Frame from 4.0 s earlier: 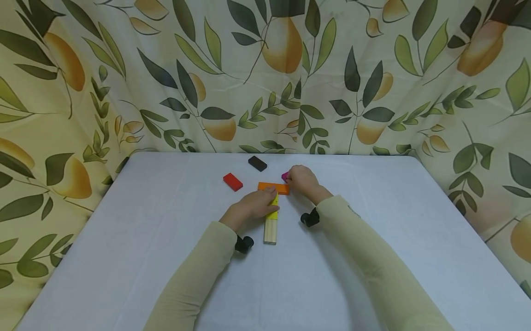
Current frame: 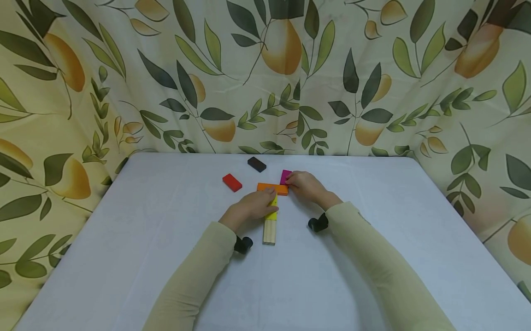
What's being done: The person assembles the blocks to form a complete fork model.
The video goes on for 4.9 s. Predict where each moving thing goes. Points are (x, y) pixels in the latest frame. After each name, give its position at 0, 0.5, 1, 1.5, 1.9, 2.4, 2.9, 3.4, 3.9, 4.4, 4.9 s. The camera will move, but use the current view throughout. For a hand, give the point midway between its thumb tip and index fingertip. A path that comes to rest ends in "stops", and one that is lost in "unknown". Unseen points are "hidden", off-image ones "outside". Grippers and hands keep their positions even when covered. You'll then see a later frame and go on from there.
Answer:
dark brown block: (256, 164) (256, 164) (256, 164) (256, 164) (256, 164) (258, 164) (258, 164) (261, 166) (266, 170) (268, 170) (271, 172)
right hand: (296, 185) (298, 185) (294, 186) (284, 195) (278, 201) stops

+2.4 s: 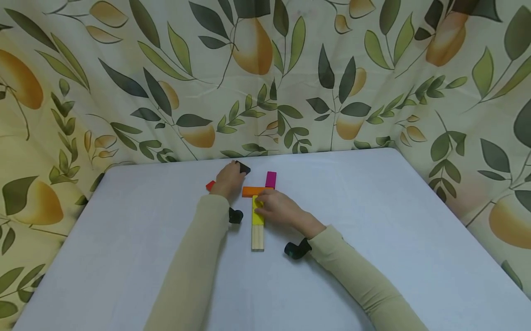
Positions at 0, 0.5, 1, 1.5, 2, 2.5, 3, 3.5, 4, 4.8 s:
dark brown block: (241, 167) (242, 168) (245, 169) (251, 173) (252, 173) (255, 175) (256, 176) stops
left hand: (251, 171) (252, 175) (255, 177) (259, 177) (261, 178) (265, 178) (266, 179) stops

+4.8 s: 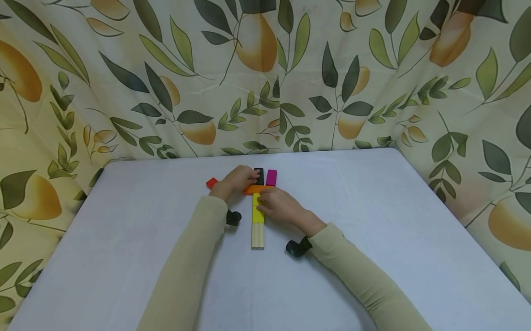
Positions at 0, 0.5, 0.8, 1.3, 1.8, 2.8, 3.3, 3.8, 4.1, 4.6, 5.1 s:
left hand: (269, 179) (270, 179) (270, 180) (269, 180) (269, 180) (253, 177) (234, 179) (228, 185) stops

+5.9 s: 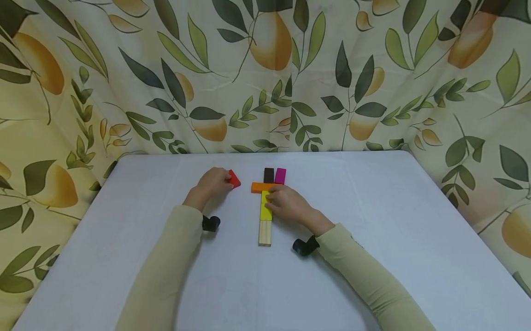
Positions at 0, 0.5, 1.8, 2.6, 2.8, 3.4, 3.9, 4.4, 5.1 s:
red block: (232, 178) (235, 177) (244, 175) (248, 174) (249, 174) (250, 175) stops
left hand: (241, 185) (244, 184) (253, 179) (257, 178) (258, 178) (260, 178) stops

